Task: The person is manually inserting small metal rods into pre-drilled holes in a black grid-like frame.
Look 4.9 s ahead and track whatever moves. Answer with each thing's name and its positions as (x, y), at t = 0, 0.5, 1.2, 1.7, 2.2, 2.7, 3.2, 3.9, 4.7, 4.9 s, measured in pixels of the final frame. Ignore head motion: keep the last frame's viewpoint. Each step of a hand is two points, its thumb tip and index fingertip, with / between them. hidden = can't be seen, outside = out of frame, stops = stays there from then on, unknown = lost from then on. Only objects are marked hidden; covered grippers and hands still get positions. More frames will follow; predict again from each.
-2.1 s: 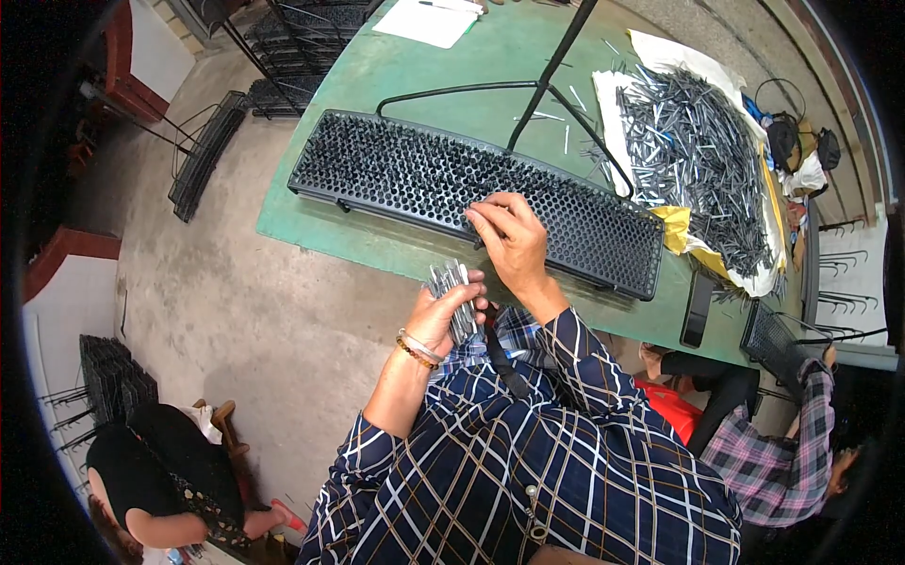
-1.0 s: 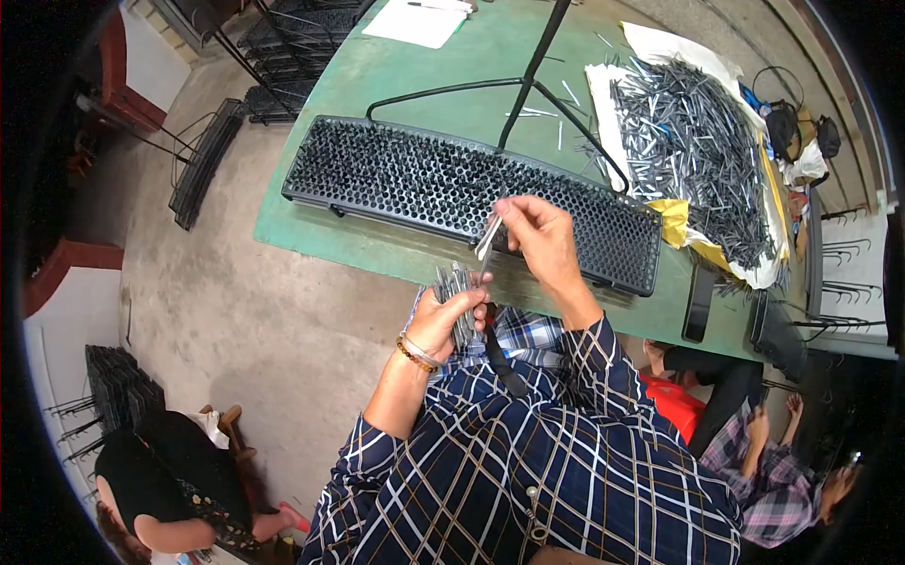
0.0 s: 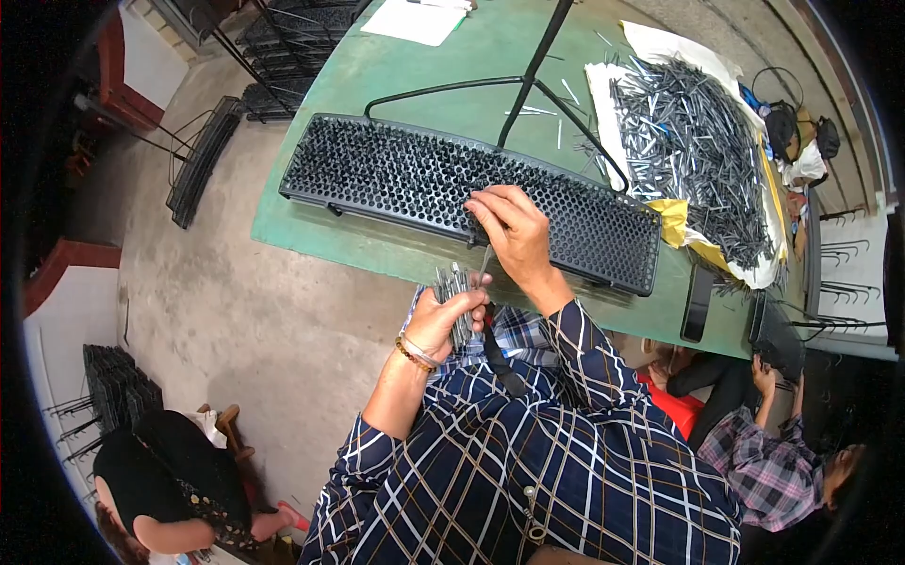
bundle of small metal rods: (457, 299) (455, 300) (459, 300) (456, 301) (455, 301) (453, 300) (479, 302) (474, 300) (470, 298) (476, 293)
small metal rod: (484, 266) (478, 266) (483, 266) (477, 267) (477, 267) (476, 269) (508, 181) hidden hidden hidden
left hand: (482, 294)/(487, 282) (480, 294)/(485, 282) (482, 295)/(488, 281) (480, 295)/(485, 282) (480, 296)/(485, 283) (480, 293)/(486, 280) (505, 294)/(512, 282) (492, 291)/(498, 286) (493, 287)/(499, 277) (498, 284)/(504, 276)
right hand: (476, 209)/(477, 198) (476, 206)/(475, 195) (474, 215)/(473, 197) (477, 211)/(480, 200) (475, 215)/(479, 205) (479, 236)/(478, 229) (513, 180)/(518, 166) (489, 201)/(491, 189) (489, 246)/(489, 245) (501, 244)/(498, 244)

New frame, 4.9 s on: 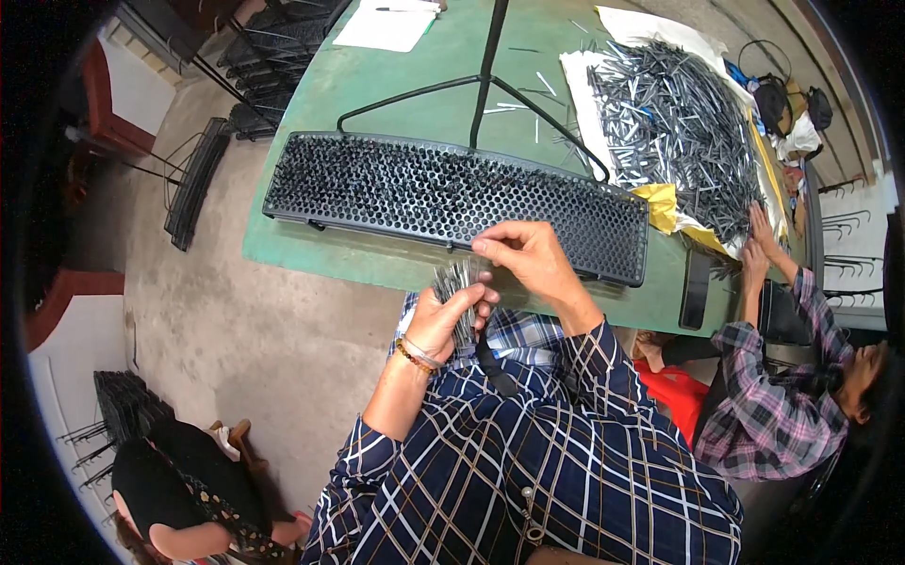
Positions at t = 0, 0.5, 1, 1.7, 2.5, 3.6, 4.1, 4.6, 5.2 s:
small metal rod: hidden hidden hidden (501, 224) (490, 202) hidden hidden hidden hidden
right hand: (479, 246)/(477, 246) (486, 185)/(488, 177) (470, 247)/(471, 243) (512, 203)/(509, 203) (497, 195)/(500, 187) (481, 256)/(479, 259) (477, 191)/(477, 181) (468, 205)/(470, 198) (468, 224)/(472, 213)

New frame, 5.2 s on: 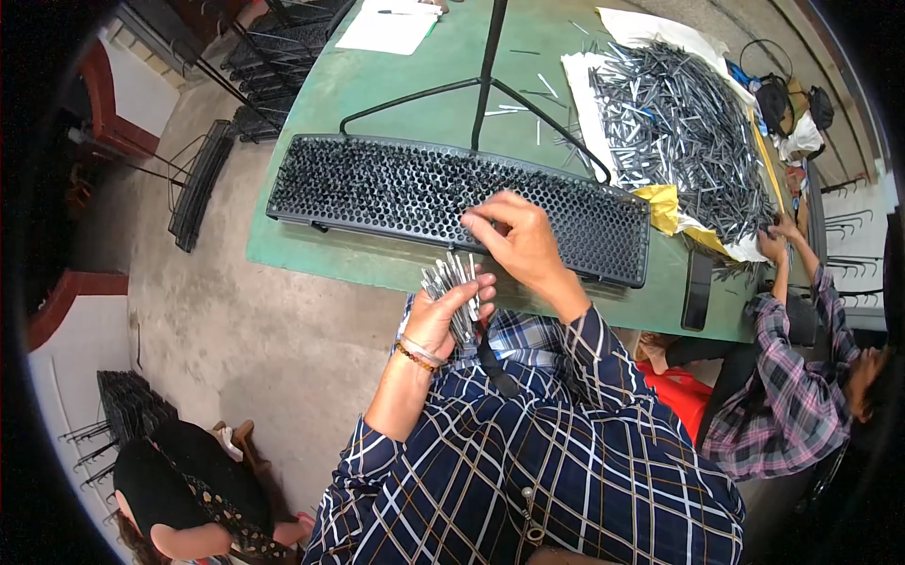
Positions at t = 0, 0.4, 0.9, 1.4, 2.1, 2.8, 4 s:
bundle of small metal rods: (455, 294) (457, 294) (461, 298) (460, 297) (467, 296) (490, 287) (481, 286)
small metal rod: (472, 268) (476, 241) (461, 203) hidden hidden hidden hidden
left hand: (473, 283)/(477, 270) (475, 283)/(479, 270) (481, 288)/(486, 276) (481, 289)/(486, 277) (487, 290)/(495, 275) (513, 277)/(515, 268) (499, 273)/(507, 266)
right hand: (472, 225)/(476, 215) (477, 222)/(475, 218) (466, 200)/(468, 191) (455, 212)/(461, 207) (478, 258)/(480, 257) (529, 176)/(529, 172) (549, 206)/(544, 196)

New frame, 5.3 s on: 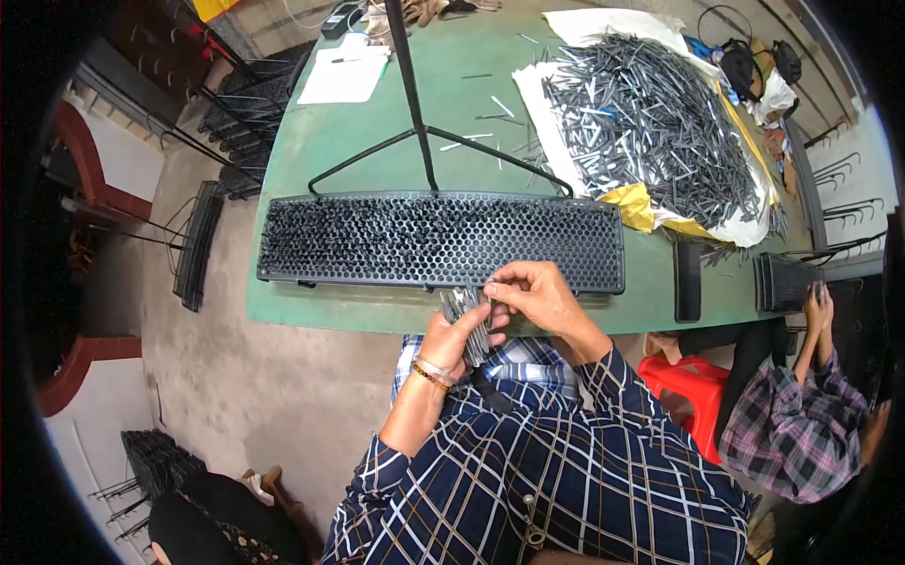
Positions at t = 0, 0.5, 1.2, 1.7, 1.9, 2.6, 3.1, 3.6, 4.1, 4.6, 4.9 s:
small metal rod: hidden hidden hidden hidden hidden (474, 293) (501, 276) (507, 211) hidden hidden hidden
right hand: (490, 288)/(489, 287) (494, 207)/(495, 197) (492, 214)/(493, 200) (487, 226)/(480, 212) (488, 225)/(482, 210) (496, 240)/(495, 233) (504, 252)/(499, 252) (512, 203)/(514, 193) (504, 217)/(505, 208) (502, 225)/(505, 213) (485, 264)/(483, 259)

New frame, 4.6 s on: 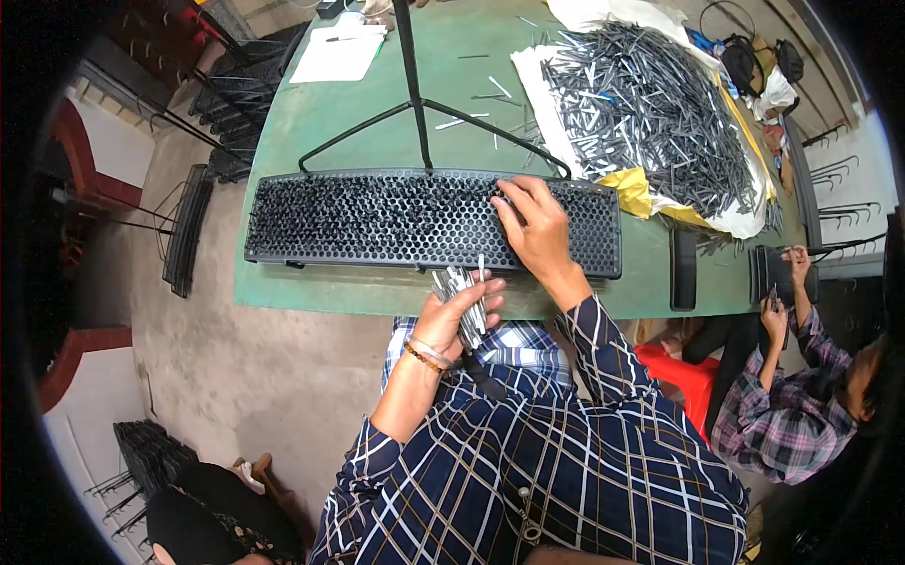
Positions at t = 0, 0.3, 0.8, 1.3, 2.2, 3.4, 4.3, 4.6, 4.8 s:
bundle of small metal rods: (462, 301) (460, 298) (461, 303) (466, 300) (465, 301) (477, 301) (484, 295) stops
small metal rod: hidden hidden hidden hidden hidden hidden (513, 228) (519, 191) (516, 192)
left hand: (481, 286)/(486, 276) (475, 281)/(483, 272) (479, 292)/(488, 284) (480, 282)/(488, 274) (484, 291)/(489, 285) (497, 291)/(506, 286) (504, 282)/(512, 275) (505, 288)/(514, 282) (503, 290)/(512, 283)
right hand: (498, 204)/(502, 192) (481, 244)/(478, 239) (462, 206)/(464, 195) (474, 266)/(474, 264) (478, 202)/(478, 193) (480, 254)/(484, 262) (523, 202)/(520, 203) (524, 179)/(526, 179) (522, 181)/(525, 177)

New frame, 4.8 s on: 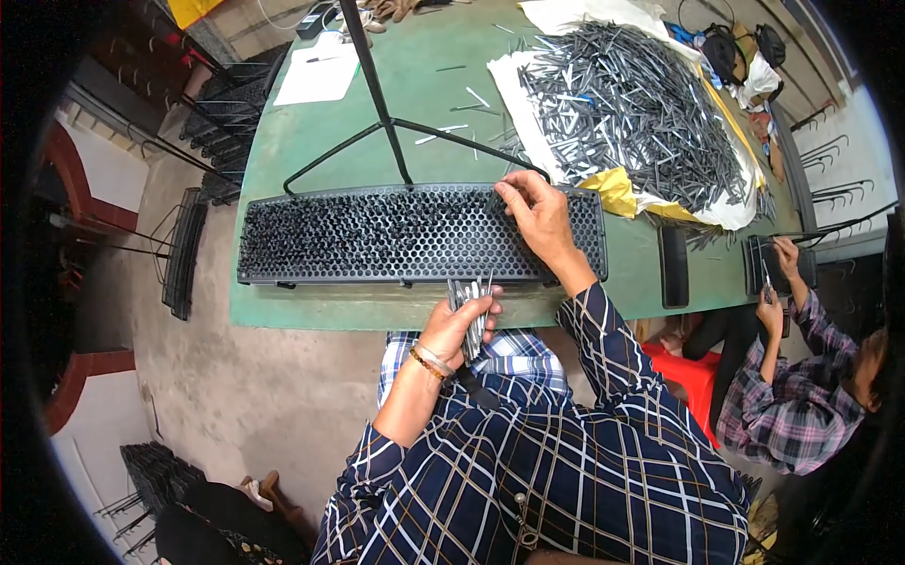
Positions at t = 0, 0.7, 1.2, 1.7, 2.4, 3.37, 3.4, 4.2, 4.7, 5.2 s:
pair of small metal rods: hidden (485, 263) (493, 199) hidden hidden hidden hidden hidden hidden hidden
right hand: (501, 190)/(505, 186) (493, 233)/(490, 235) (497, 189)/(498, 181) (485, 205)/(487, 194) (486, 206)/(488, 197) (513, 193)/(511, 186) (512, 193)/(510, 186) (506, 200)/(504, 191) (502, 210)/(504, 202) (507, 210)/(506, 198)

